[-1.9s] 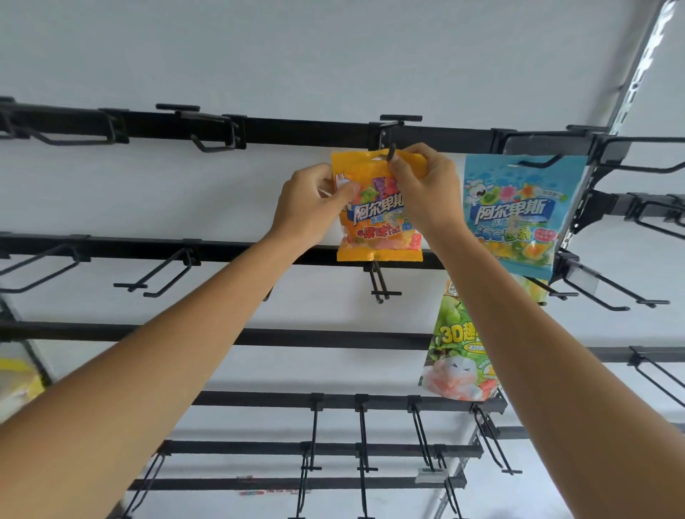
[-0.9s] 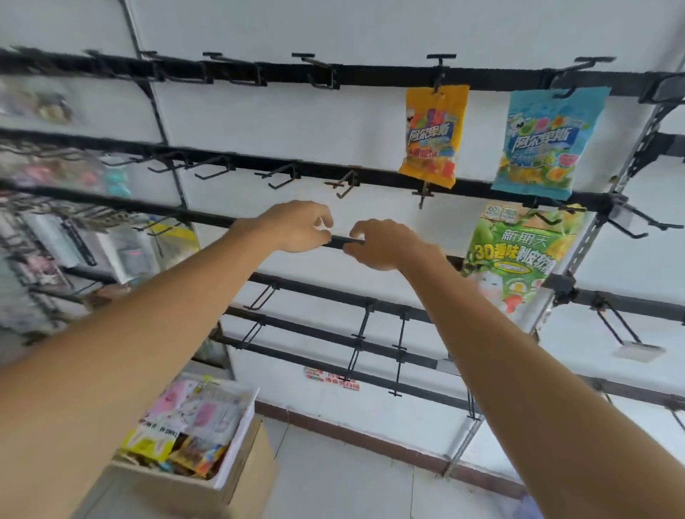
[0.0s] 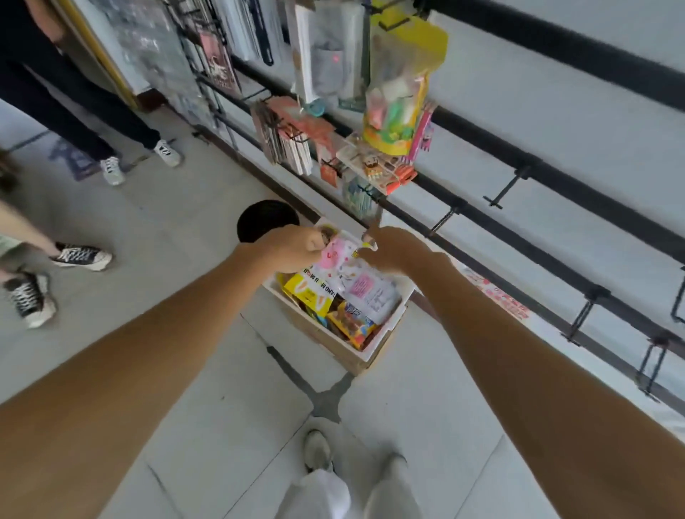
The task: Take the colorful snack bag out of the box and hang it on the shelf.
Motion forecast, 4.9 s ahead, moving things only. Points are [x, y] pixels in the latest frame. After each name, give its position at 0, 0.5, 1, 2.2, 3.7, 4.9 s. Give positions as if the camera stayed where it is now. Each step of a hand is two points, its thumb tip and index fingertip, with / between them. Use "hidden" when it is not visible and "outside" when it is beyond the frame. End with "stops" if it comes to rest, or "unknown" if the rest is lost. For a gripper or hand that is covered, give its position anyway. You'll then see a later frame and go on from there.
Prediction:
colorful fruit candy pouch: [356, 278] [356, 278] [352, 279] [358, 266] [553, 284] outside
left hand: [321, 253]/[324, 245] [311, 258]/[313, 255] [314, 264]/[316, 258] [328, 244]/[330, 215] [599, 188]/[589, 186] unknown
right hand: [358, 249]/[365, 238] [351, 257]/[352, 246] [318, 282]/[334, 253] [363, 238]/[367, 243] [684, 229]/[672, 235] unknown

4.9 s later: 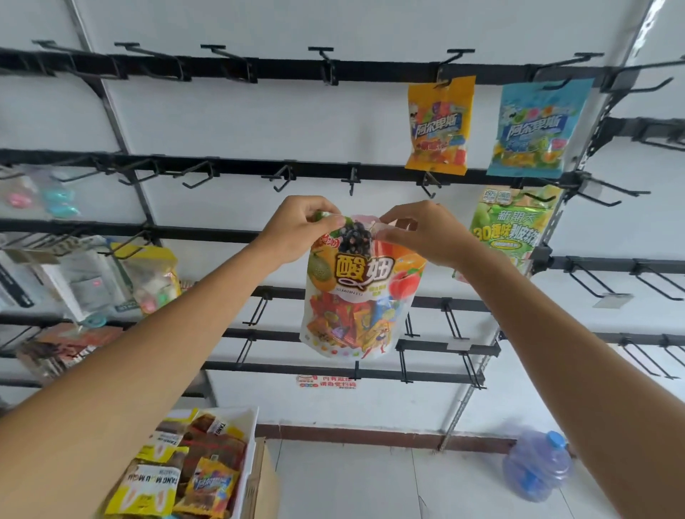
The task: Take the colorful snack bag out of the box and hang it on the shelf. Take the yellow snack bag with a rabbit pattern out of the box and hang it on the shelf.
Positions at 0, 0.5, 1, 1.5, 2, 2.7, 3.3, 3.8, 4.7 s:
colorful fruit candy pouch: [359, 287] [343, 262] [346, 246] [352, 244] [350, 234] [343, 231] [353, 229] stops
left hand: [343, 219]/[343, 222] [317, 212]/[318, 213] [346, 187]/[345, 189] [348, 185]/[347, 189] [337, 190]/[337, 183] [325, 222]/[307, 184] [290, 281]/[294, 271] [173, 366]/[178, 354] [70, 448]/[78, 441]
right hand: [378, 230]/[378, 229] [354, 211]/[353, 220] [355, 189]/[357, 202] [356, 189]/[359, 202] [355, 187]/[357, 197] [373, 206]/[379, 197] [310, 278]/[315, 263] [188, 367]/[192, 352] [134, 428]/[139, 420]

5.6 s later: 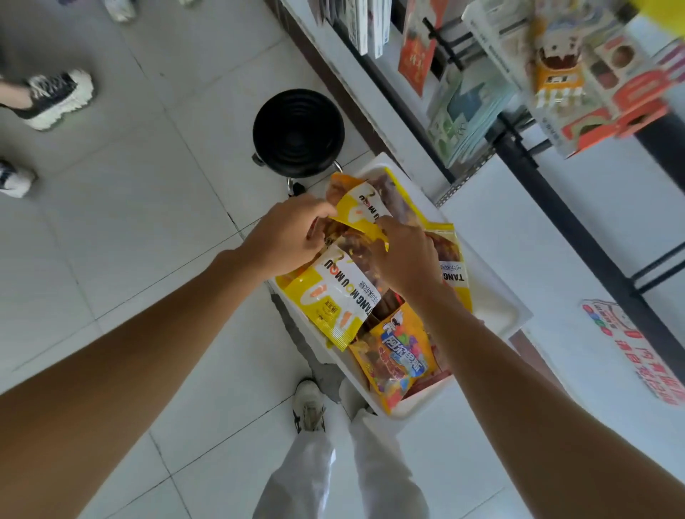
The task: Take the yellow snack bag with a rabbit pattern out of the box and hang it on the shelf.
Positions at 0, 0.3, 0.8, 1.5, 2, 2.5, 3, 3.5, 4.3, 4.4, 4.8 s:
yellow rabbit snack bag: [367, 208] [371, 202] [430, 223] [476, 211] [491, 257] hidden hidden hidden hidden hidden hidden
left hand: [322, 231]/[333, 213] [328, 229]/[342, 202] [395, 189]/[416, 143] [502, 191]/[462, 205] outside/[526, 202] unknown
right hand: [379, 237]/[376, 224] [406, 219]/[398, 218] [465, 194]/[453, 197] [414, 384]/[508, 248] [599, 253]/[561, 255] unknown

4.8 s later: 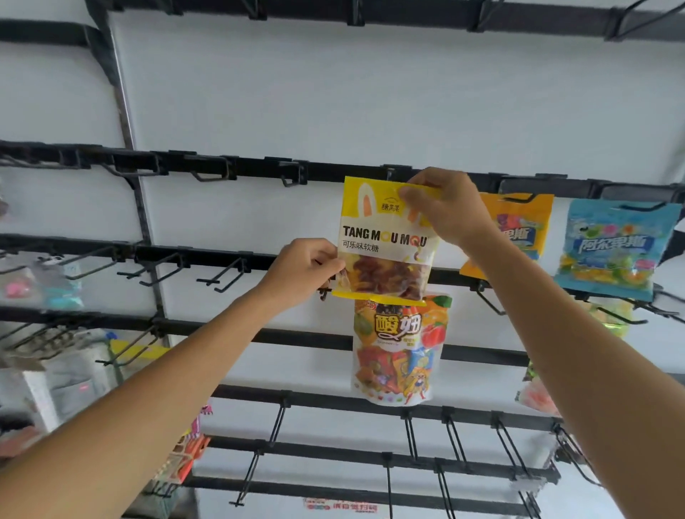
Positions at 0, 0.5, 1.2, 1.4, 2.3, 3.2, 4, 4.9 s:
left hand: [341, 260]/[343, 264] [346, 249]/[347, 251] [389, 187]/[380, 184] [391, 200]/[383, 192] [380, 226]/[386, 207] [347, 361]/[349, 337] outside outside
right hand: [406, 187]/[404, 194] [403, 179]/[402, 189] [399, 179]/[404, 190] [398, 187]/[399, 195] [400, 194]/[421, 185] [367, 356]/[367, 333] outside outside

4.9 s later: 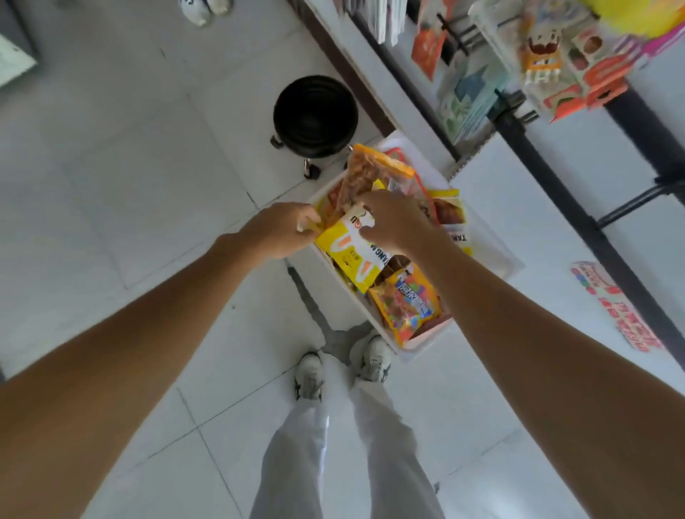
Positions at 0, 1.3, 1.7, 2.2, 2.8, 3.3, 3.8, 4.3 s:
yellow rabbit snack bag: [356, 244] [434, 187] [635, 124] hidden hidden hidden hidden hidden
left hand: [314, 232]/[318, 222] [363, 158]/[377, 96] outside unknown
right hand: [362, 228]/[360, 203] [475, 158]/[479, 167] outside unknown

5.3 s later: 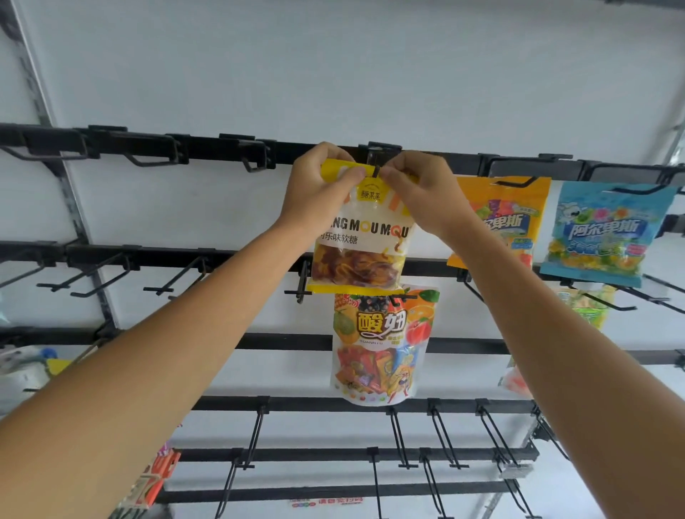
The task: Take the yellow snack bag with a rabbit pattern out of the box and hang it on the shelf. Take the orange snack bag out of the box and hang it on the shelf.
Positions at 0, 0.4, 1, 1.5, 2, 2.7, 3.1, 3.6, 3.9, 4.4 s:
left hand: [362, 167]/[354, 165] [353, 174]/[346, 169] [352, 238]/[357, 194] [309, 358]/[313, 317] outside outside outside outside outside outside
right hand: [387, 169]/[382, 180] [382, 164]/[380, 164] [391, 231]/[394, 179] [356, 357]/[351, 315] outside outside outside outside outside outside

